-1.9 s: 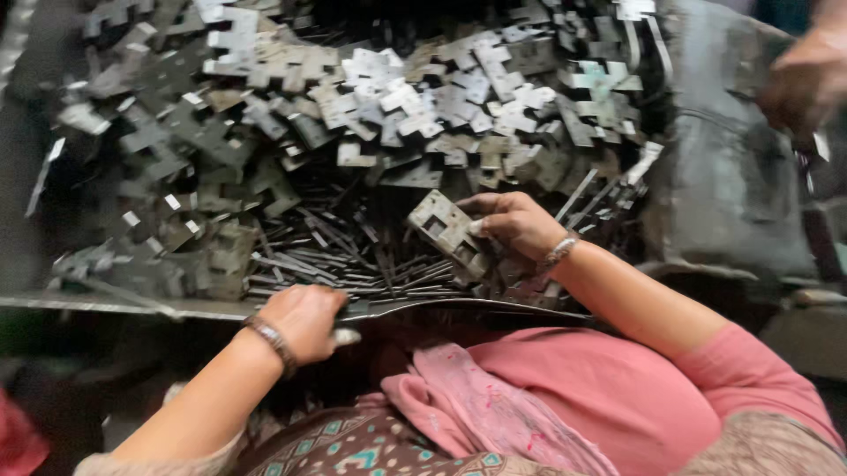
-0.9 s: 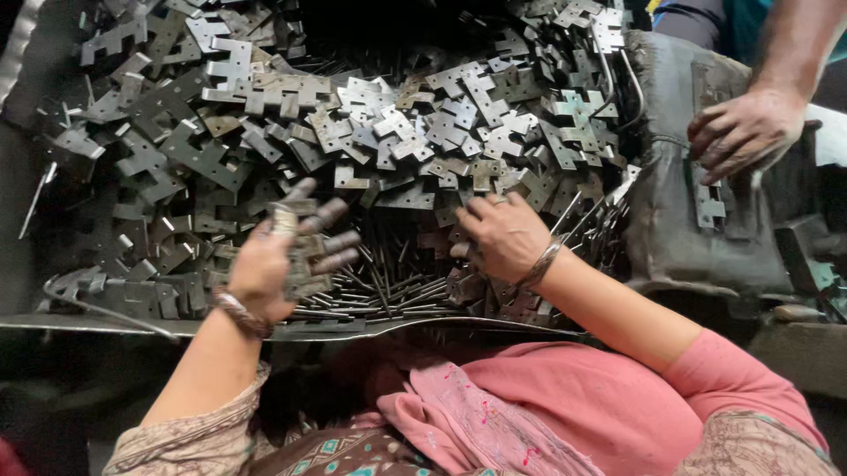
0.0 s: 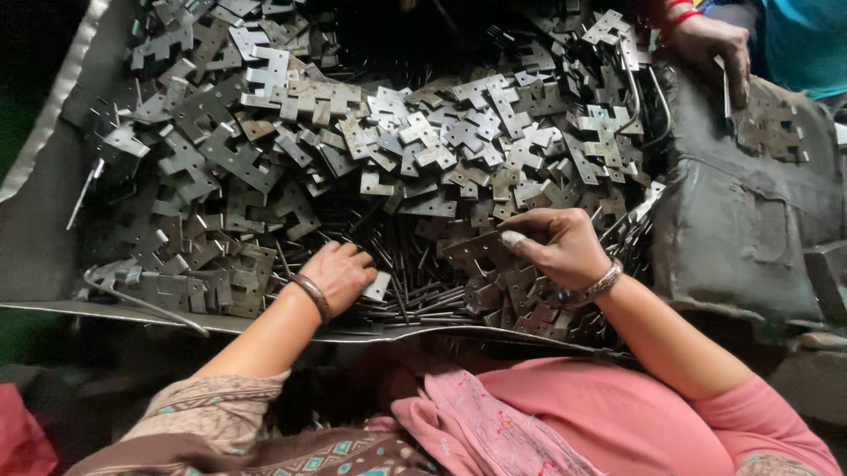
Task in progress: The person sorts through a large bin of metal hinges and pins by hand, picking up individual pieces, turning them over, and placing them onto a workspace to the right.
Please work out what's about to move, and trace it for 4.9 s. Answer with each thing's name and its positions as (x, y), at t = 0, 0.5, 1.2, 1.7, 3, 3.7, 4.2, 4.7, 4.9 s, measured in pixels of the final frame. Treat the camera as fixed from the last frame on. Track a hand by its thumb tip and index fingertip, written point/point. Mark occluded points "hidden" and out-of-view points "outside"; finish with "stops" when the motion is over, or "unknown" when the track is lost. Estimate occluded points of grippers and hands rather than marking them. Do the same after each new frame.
silver hinge leaf: (373, 284) (388, 289) (340, 243) (396, 246) (724, 172) (739, 226) stops
dark hinge leaf: (476, 249) (466, 255) (465, 240) (421, 263) (725, 176) (751, 231) stops
silver hinge leaf: hidden hidden hidden hidden hidden (402, 241) (349, 215) (370, 268) (367, 279)
tarnished hinge leaf: hidden hidden hidden hidden hidden (518, 187) (510, 182) (506, 221) (485, 221)
left hand: (360, 280)/(369, 275) (376, 288)/(385, 279) (364, 230)/(367, 218) (392, 229)/(416, 233) (349, 247)/(342, 198) (382, 251)/(383, 237) (348, 227)/(360, 216) (356, 264)/(359, 261) (354, 272)/(354, 271)
right hand: (508, 240)/(504, 228) (488, 283)/(475, 267) (501, 243)/(491, 234) (443, 306)/(421, 261) (724, 198)/(754, 162) (515, 225)/(509, 211) (525, 219)/(517, 192) (550, 213)/(542, 188) (528, 237)/(510, 210)

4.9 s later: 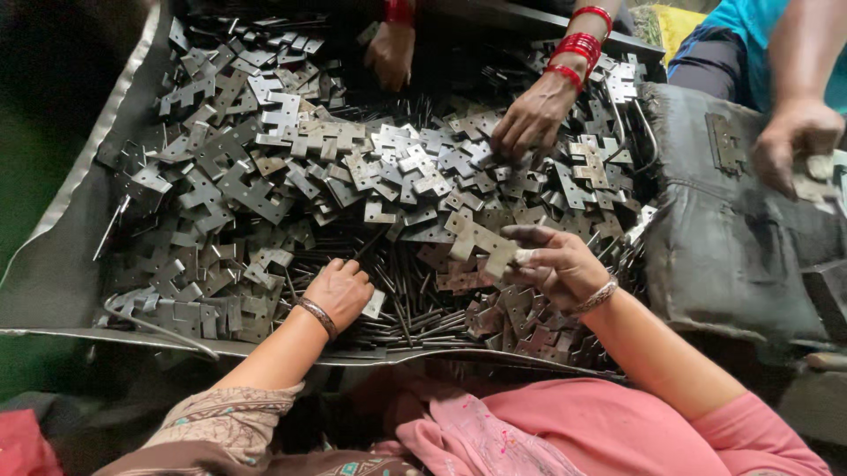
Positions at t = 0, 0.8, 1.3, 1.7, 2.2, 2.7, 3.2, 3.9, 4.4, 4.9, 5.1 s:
U-shaped metal rod: (152, 324) (152, 324) (152, 324) (152, 324) (170, 305) (183, 291) (348, 240) (415, 129) (381, 97) (419, 122) (459, 136)
silver hinge leaf: (371, 303) (419, 317) (446, 263) (759, 184) hidden hidden hidden hidden hidden hidden hidden
tarnished hinge leaf: (482, 243) (453, 296) (453, 253) (759, 187) hidden hidden hidden hidden hidden hidden hidden
left hand: (358, 296)/(358, 295) (427, 292)/(450, 283) (450, 300)/(451, 269) (302, 276)/(282, 246) (122, 310)/(130, 315) (164, 306)/(148, 305) (370, 283)/(366, 252) (225, 253)/(207, 230) (229, 253)/(208, 240) (221, 254)/(210, 234) (229, 255)/(211, 241)
right hand: (524, 258)/(507, 231) (513, 288)/(470, 290) (479, 265)/(458, 234) (763, 211)/(776, 180) (575, 160)/(573, 128) (497, 260)/(456, 227) (376, 326)/(354, 275) (418, 174)/(447, 141) (386, 158)/(412, 89) (467, 148)/(449, 97) (513, 171)/(494, 115)

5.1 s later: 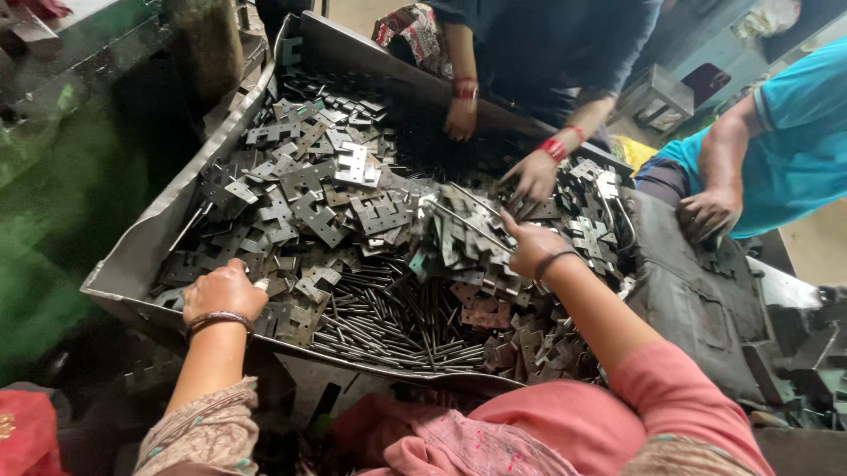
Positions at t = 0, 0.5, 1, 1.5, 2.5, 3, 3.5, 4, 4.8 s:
U-shaped metal rod: (474, 221) (556, 296) (591, 352) (594, 355) (457, 229) (441, 268) (449, 286) (464, 238) (419, 246)
right hand: (518, 255)/(506, 210) (608, 349)/(591, 290) (633, 423)/(639, 368) (622, 424)/(633, 373) (484, 258)/(491, 217) (493, 306)/(484, 259) (501, 337)/(481, 276) (510, 288)/(500, 227) (441, 288)/(445, 270)

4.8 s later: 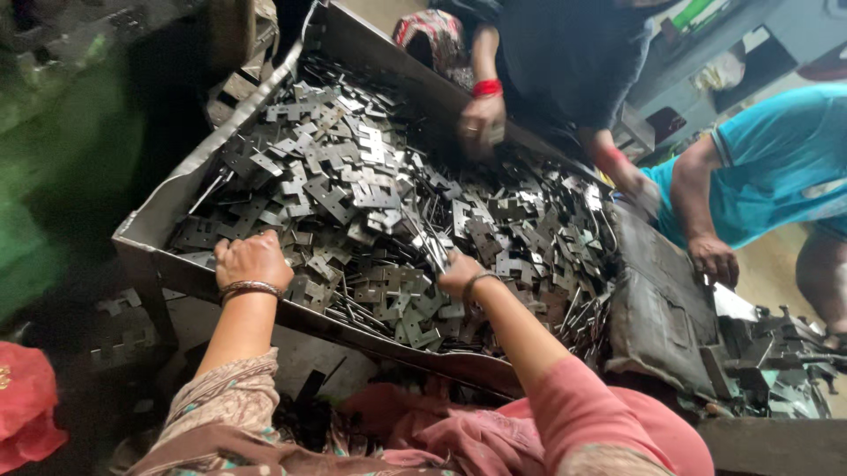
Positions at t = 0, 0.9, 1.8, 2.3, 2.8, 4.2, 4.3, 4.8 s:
U-shaped metal rod: (426, 241) (449, 238) (488, 274) (353, 269) (355, 275) (438, 250) stops
gray hinge leaf: hidden hidden hidden hidden hidden (445, 268) (472, 259) (440, 223)
left hand: (272, 261)/(270, 251) (277, 257)/(272, 246) (275, 266)/(258, 244) (278, 238)/(267, 213) (446, 327)/(437, 305) (434, 279)/(437, 274) (446, 271)/(450, 267) (420, 259)/(418, 222)
right hand: (447, 279)/(449, 264) (486, 272)/(478, 248) (540, 303)/(522, 255) (488, 258)/(474, 223) (485, 312)/(496, 273) (504, 309)/(503, 286) stops

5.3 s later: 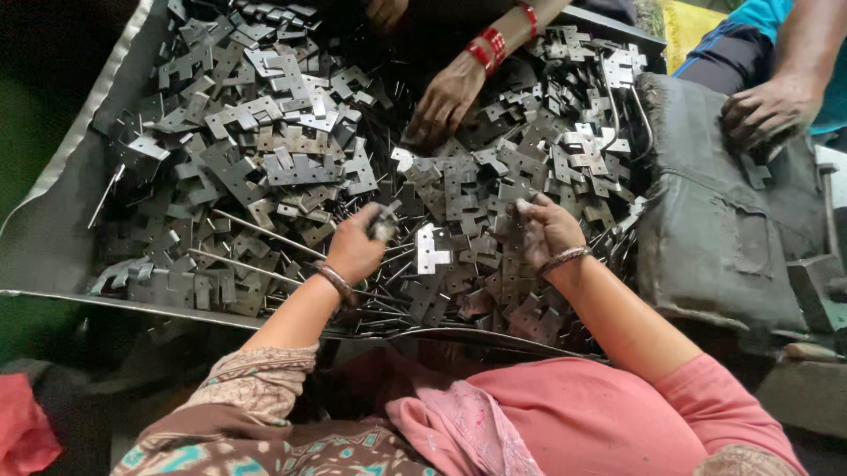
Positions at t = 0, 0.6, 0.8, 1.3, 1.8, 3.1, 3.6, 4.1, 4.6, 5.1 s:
gray hinge leaf: (384, 219) (423, 215) (586, 165) (705, 215) (705, 215) (705, 215) hidden hidden hidden hidden
dark hinge leaf: (513, 219) (442, 216) (594, 165) (718, 218) (718, 218) (718, 218) hidden hidden hidden hidden
gray hinge leaf: hidden hidden hidden (400, 296) (342, 215) (416, 252) (723, 209) (706, 210) stops
shiny hinge leaf: (431, 249) (431, 249) (431, 249) (431, 249) (431, 240) (425, 256) (727, 216) stops
tarnished metal hinge: hidden hidden hidden hidden hidden hidden hidden hidden (482, 239) (493, 211)
left hand: (388, 230)/(386, 218) (432, 244)/(442, 231) (392, 301)/(377, 280) (410, 309)/(396, 291) (322, 212)/(324, 207) (407, 212)/(434, 217) (385, 336)/(384, 326) (421, 293)/(433, 276) (381, 224)/(387, 189) (365, 248)/(393, 219)
right hand: (515, 207)/(512, 197) (459, 251)/(440, 197) (600, 201)/(603, 160) (611, 195)/(619, 175) (452, 278)/(428, 270) (422, 264)/(417, 196) (690, 191)/(717, 151) (496, 239)/(461, 207) (488, 257)/(474, 241) (517, 224)/(522, 206)

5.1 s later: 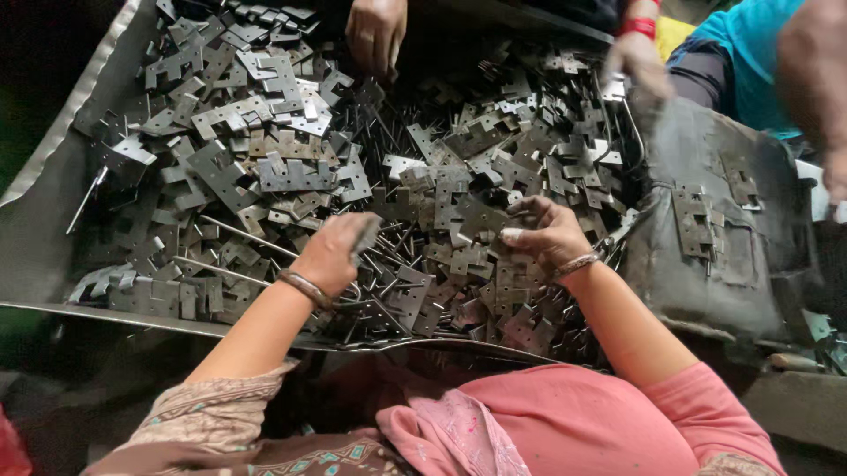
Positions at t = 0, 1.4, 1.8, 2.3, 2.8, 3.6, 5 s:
tarnished metal hinge: (484, 222) (688, 221) (697, 220) (697, 220) (697, 220) hidden hidden
dark metal hinge: hidden hidden (472, 252) (474, 233) (422, 247) (710, 201) (735, 251)
left hand: (353, 256)/(382, 227) (351, 260)/(354, 242) (350, 204)/(361, 195) (408, 287)/(412, 273) (387, 222)/(412, 218) (436, 315)/(453, 308) (395, 238)/(410, 226)
right hand: (506, 233)/(511, 215) (722, 234)/(730, 218) (468, 272)/(463, 240) (491, 222)/(487, 211) (438, 267)/(426, 227) (691, 210)/(698, 191) (476, 246)/(473, 207)

